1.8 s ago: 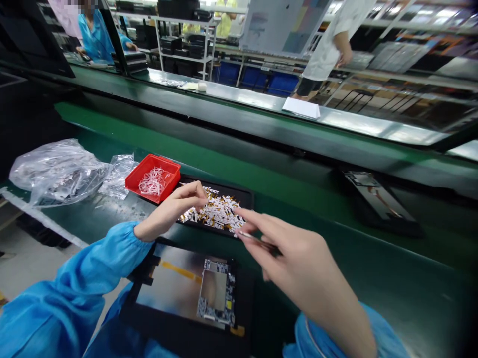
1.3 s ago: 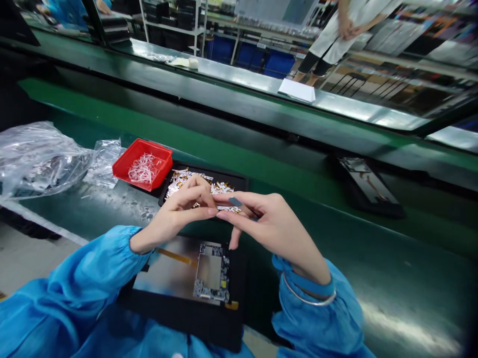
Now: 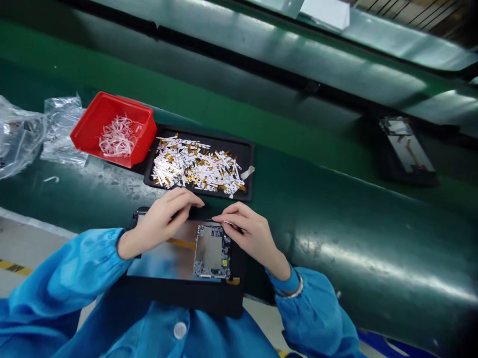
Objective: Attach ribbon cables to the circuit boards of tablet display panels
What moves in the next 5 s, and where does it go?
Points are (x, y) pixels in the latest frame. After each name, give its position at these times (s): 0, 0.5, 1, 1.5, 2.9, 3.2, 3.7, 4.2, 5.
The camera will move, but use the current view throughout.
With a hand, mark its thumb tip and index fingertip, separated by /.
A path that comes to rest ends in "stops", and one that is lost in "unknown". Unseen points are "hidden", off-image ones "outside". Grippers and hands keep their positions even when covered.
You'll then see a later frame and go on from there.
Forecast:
metal tweezers: (233, 226) (239, 211) (241, 210) (264, 209) (252, 210) (252, 209) (254, 209) (256, 210) (258, 213)
small white and amber ribbon cable: (213, 221) (213, 221) (215, 220) (220, 223) stops
left hand: (188, 205)/(202, 208) (200, 222)/(215, 222) (198, 218)/(213, 220) (203, 225)/(222, 223) (222, 224)/(225, 222) (222, 224)/(224, 223) (210, 239)/(220, 232) (208, 239)/(222, 230) (206, 250)/(221, 234)
right hand: (225, 220)/(212, 221) (221, 220)/(217, 218) (225, 214)/(220, 211) (254, 201)/(240, 206) (240, 214)/(250, 204) (239, 214)/(250, 204) (240, 212)/(252, 204) (238, 216)/(252, 209) (244, 214)/(252, 212)

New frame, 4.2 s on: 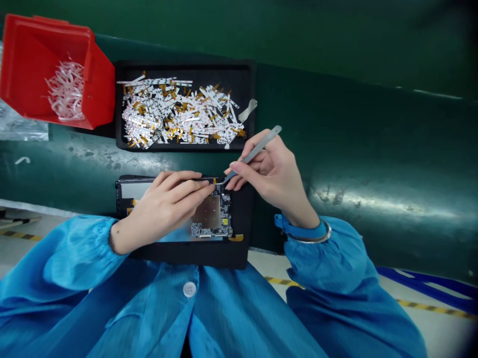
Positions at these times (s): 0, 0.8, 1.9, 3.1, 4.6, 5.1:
tablet display panel on black pad: (181, 217) (181, 217) (172, 207) (170, 207) (169, 204) (170, 203)
metal tweezers: (251, 155) (253, 157) (256, 265) (229, 259) (249, 254) (253, 250)
left hand: (199, 201)/(213, 188) (196, 212)/(213, 193) (215, 218)/(206, 212) (208, 225)/(208, 222) (208, 239)/(217, 239) (201, 237)/(215, 238)
right hand: (227, 166)/(246, 155) (232, 161)/(247, 159) (236, 245)/(238, 242) (227, 243)/(220, 242) (223, 242)/(226, 243) (222, 240)/(229, 241)

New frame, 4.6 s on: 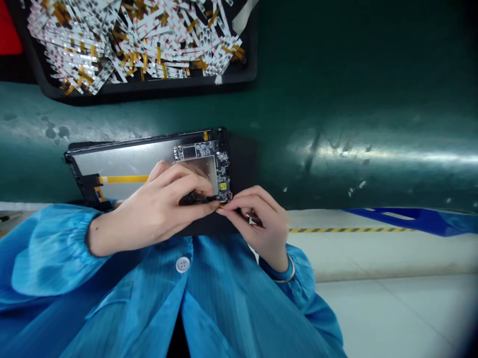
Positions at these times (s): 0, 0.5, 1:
tablet display panel on black pad: (149, 177) (149, 176) (158, 184)
metal tweezers: (252, 219) (256, 214) (264, 204)
left hand: (203, 210)/(213, 208) (195, 209)/(211, 208) (111, 172)/(87, 134)
right hand: (220, 210)/(224, 211) (220, 209)/(227, 208) (227, 207)/(234, 208)

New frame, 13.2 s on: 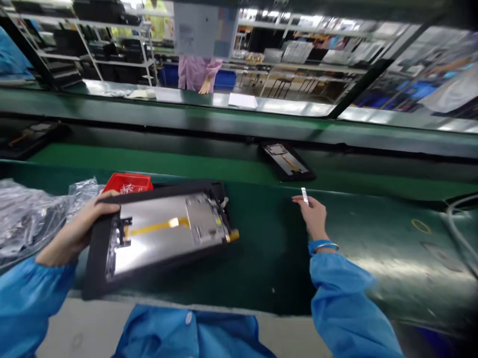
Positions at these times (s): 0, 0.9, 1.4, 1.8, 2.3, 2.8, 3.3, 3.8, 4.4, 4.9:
metal tweezers: (305, 196) (192, 206) (201, 213) (207, 224) (221, 247) (219, 251) (221, 243) (218, 242) (221, 237) (239, 227)
small white and amber ribbon cable: hidden hidden (191, 214) (199, 226) (205, 247) (205, 250) (207, 247) (207, 245) (211, 247) (211, 249)
right hand: (294, 195)/(292, 200) (185, 213)/(190, 213) (196, 217)/(199, 219) (193, 233)/(195, 228) (211, 245)/(208, 245) (212, 246)/(206, 248) (211, 246)/(209, 247) (211, 247)/(207, 241) (211, 247)/(212, 241) (233, 227)/(230, 236)

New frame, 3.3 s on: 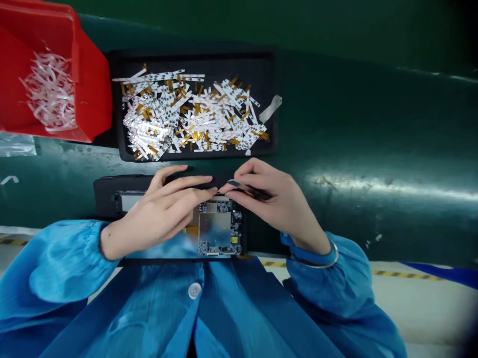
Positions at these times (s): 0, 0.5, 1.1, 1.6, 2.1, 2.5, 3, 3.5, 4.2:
metal tweezers: (249, 190) (241, 186) (250, 181) (314, 173) (284, 164) (277, 166) (278, 167) (280, 169) (269, 266)
small white and amber ribbon cable: (220, 193) (221, 189) (229, 195) (227, 197) (230, 197) (230, 196) (228, 197) (228, 197) (229, 201)
left hand: (195, 203)/(215, 197) (206, 210)/(221, 201) (221, 206)/(230, 185) (213, 203)/(228, 188) (213, 211)/(228, 206) (212, 207)/(230, 198) (206, 226)/(225, 211) (209, 224)/(228, 209) (205, 226)/(225, 211)
right hand: (228, 193)/(224, 195) (227, 193)/(221, 184) (229, 196)/(230, 187) (289, 168)/(280, 189) (270, 164)/(275, 171) (243, 187)/(266, 172) (244, 184)/(271, 171) (243, 188)/(264, 179) (244, 261)/(252, 255)

